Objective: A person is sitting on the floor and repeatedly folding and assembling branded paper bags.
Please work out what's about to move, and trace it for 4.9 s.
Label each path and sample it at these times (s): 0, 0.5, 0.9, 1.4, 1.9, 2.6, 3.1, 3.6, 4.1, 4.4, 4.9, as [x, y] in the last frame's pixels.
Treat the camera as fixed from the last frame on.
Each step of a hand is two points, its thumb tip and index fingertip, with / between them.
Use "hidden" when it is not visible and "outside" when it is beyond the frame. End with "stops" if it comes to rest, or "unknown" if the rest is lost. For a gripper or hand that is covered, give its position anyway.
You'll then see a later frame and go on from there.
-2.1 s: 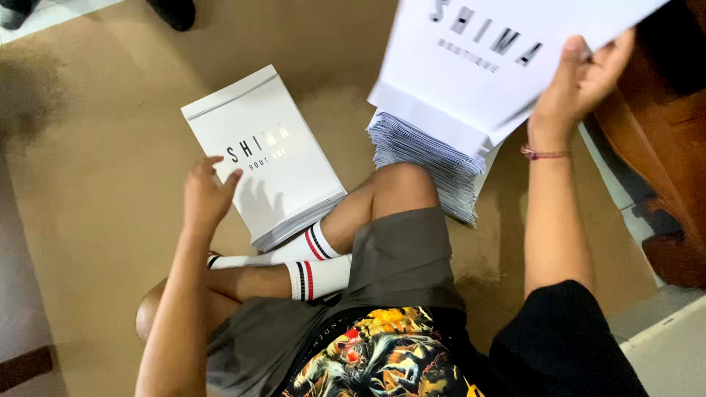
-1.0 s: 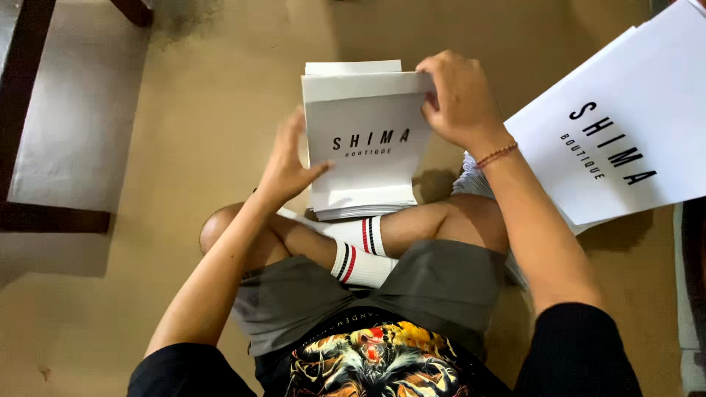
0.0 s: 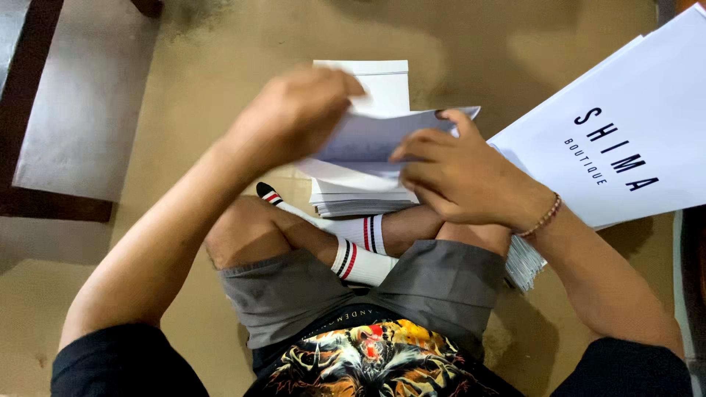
white SHIMA paper bag: [381, 149] [381, 137] [376, 135] [371, 123] [350, 107] [377, 141] [412, 123] [464, 119] [398, 120] [373, 120] [379, 113]
left hand: [340, 103]/[358, 99] [310, 140]/[334, 135] [312, 145]/[326, 131] [339, 157]/[322, 154] [331, 134]/[353, 147] [350, 207]/[367, 169] [410, 169]/[365, 171] [416, 149]/[411, 140] [380, 137]/[398, 141] [355, 106]/[366, 140] [384, 167]/[379, 138]
right hand: [411, 182]/[409, 186] [464, 136]/[451, 130] [435, 150]/[438, 127] [390, 141]/[380, 145] [397, 148]/[393, 151] [440, 187]/[414, 171] [398, 153]/[442, 172] [414, 145]/[431, 141] [395, 152]/[435, 169] [401, 186]/[422, 139] [397, 154]/[417, 130]

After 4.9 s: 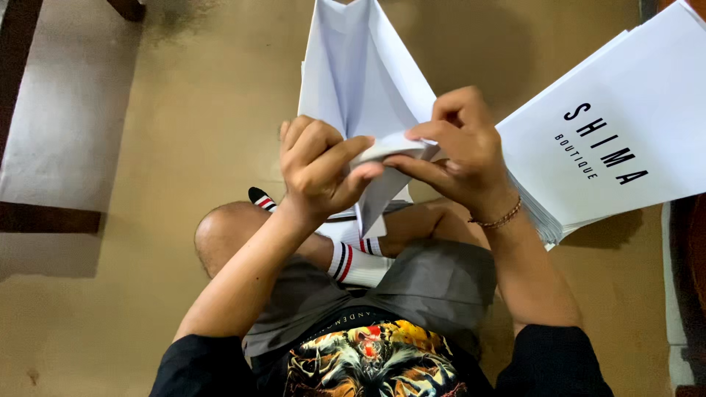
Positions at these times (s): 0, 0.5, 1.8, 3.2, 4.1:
white SHIMA paper bag: [370, 116] [404, 134] [657, 137] [611, 136] [611, 136]
white SHIMA paper bag: [356, 183] [356, 183] [356, 183] [357, 155] [370, 139]
left hand: [377, 171]/[370, 141] [384, 151]/[361, 129] [335, 143]/[324, 124] [317, 123]/[334, 116] [304, 146]/[323, 140]
right hand: [390, 157]/[409, 132] [416, 178]/[419, 189] outside [431, 130]/[403, 138] [454, 134]/[448, 133]

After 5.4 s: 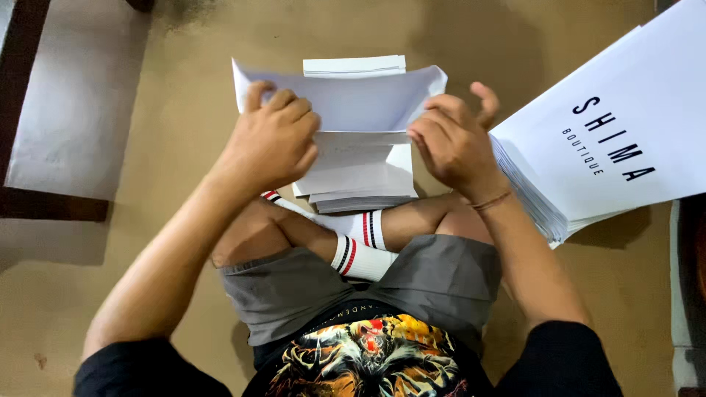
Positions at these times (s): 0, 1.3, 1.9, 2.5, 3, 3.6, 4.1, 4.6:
white SHIMA paper bag: [353, 124] [426, 109] [451, 144] [387, 111] [377, 104] [396, 108] [429, 149] [391, 160]
left hand: [314, 139]/[307, 132] [438, 177]/[386, 170] [372, 147]/[372, 144] [355, 123]/[352, 157] [384, 142]/[355, 155] [396, 172]/[352, 170] [396, 175]/[396, 163] [314, 129]/[304, 136]
right hand: [406, 132]/[414, 134] [434, 122]/[467, 158] [442, 155]/[469, 158] [407, 205]/[431, 139] [395, 141]/[416, 142] [396, 149]/[426, 156] [381, 169]/[389, 154] [465, 154]/[506, 161]

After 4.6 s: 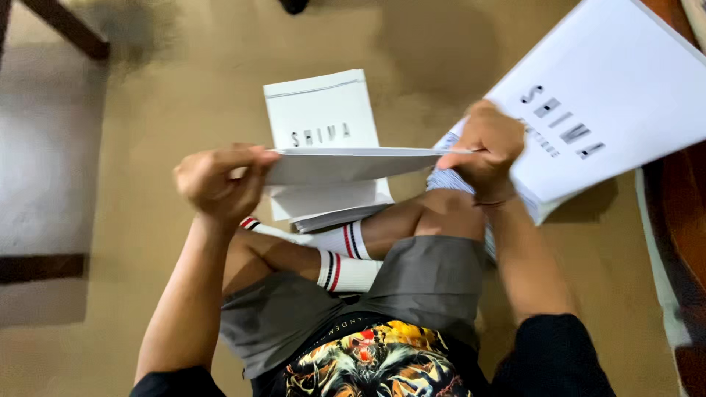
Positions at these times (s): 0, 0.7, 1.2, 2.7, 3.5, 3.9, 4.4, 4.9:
white SHIMA paper bag: [353, 171] [599, 124] [566, 123] stops
white SHIMA paper bag: [322, 132] [322, 132] [328, 137] [336, 170] [327, 153] [317, 143] [279, 136] [319, 167]
left hand: [272, 152]/[263, 160] [302, 163]/[283, 150] [283, 180]/[279, 173] [339, 217]/[321, 181] [293, 193]/[290, 164] [294, 174]/[280, 181] [288, 156]/[303, 179] [320, 226]/[308, 180]
right hand: [424, 155]/[465, 155] [671, 137]/outside [524, 147]/[557, 130] [360, 184]/[390, 166] [387, 163]/[385, 149] [338, 160]/[339, 160] [351, 174]/[377, 88] [365, 165]/[385, 154]

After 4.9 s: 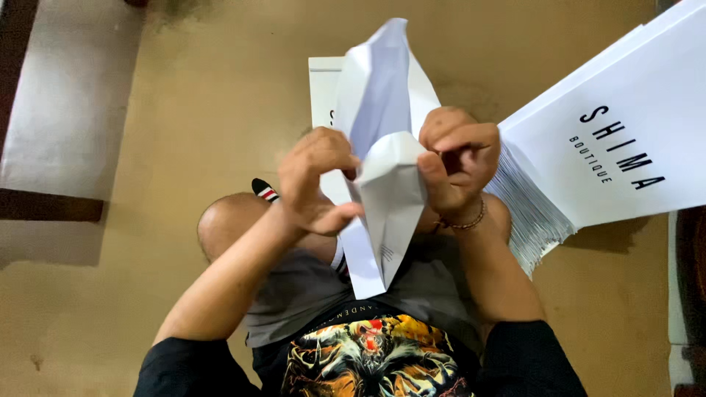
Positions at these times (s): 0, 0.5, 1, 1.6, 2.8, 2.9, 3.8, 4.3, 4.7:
white SHIMA paper bag: [384, 149] [413, 125] [469, 142] [382, 119] [387, 135] [407, 149] [441, 131] [629, 153] [629, 146]
white SHIMA paper bag: [323, 99] [323, 99] [323, 99] [323, 99] [323, 99] [323, 99] [323, 99] [323, 99] [395, 132]
left hand: [366, 211]/[359, 161] [413, 157]/[362, 162] [417, 153]/[417, 143] [343, 130]/[356, 149] [391, 158]/[359, 117] [377, 133]/[378, 116] [302, 97]/[282, 44] [338, 154]/[309, 142] [315, 163]/[308, 153]
right hand: [419, 154]/[441, 146] [413, 146]/[464, 163] [456, 141]/[480, 136] [426, 189]/[463, 102] [406, 176]/[422, 177] [407, 161]/[410, 159] [503, 136]/[548, 124] [680, 198]/outside [588, 181]/[625, 178]

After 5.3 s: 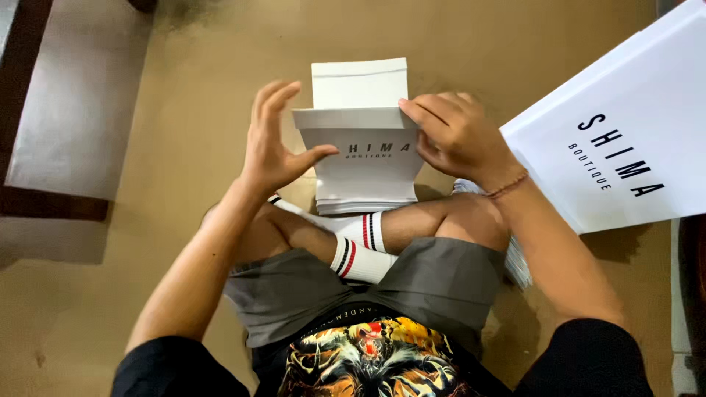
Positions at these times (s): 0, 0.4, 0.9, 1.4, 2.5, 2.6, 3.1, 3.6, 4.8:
white SHIMA paper bag: [364, 152] [362, 163] [395, 164] [391, 149] [355, 133] [348, 118] [385, 138] [393, 139] [424, 130]
left hand: [337, 149]/[294, 82] [339, 132]/[343, 135] [378, 204]/[382, 167] [319, 150]/[318, 142] [313, 145]/[309, 141] [332, 143]/[349, 139] [339, 119]/[354, 160] [388, 175]/[387, 151] [359, 123]/[377, 73]
right hand: [423, 130]/[401, 108] [403, 168]/[405, 148] [397, 190]/[427, 171] [454, 148]/[458, 144] [408, 133]/[400, 138] [388, 146]/[378, 143] [404, 207]/[425, 172] [447, 165]/[436, 160] [422, 150]/[473, 169]

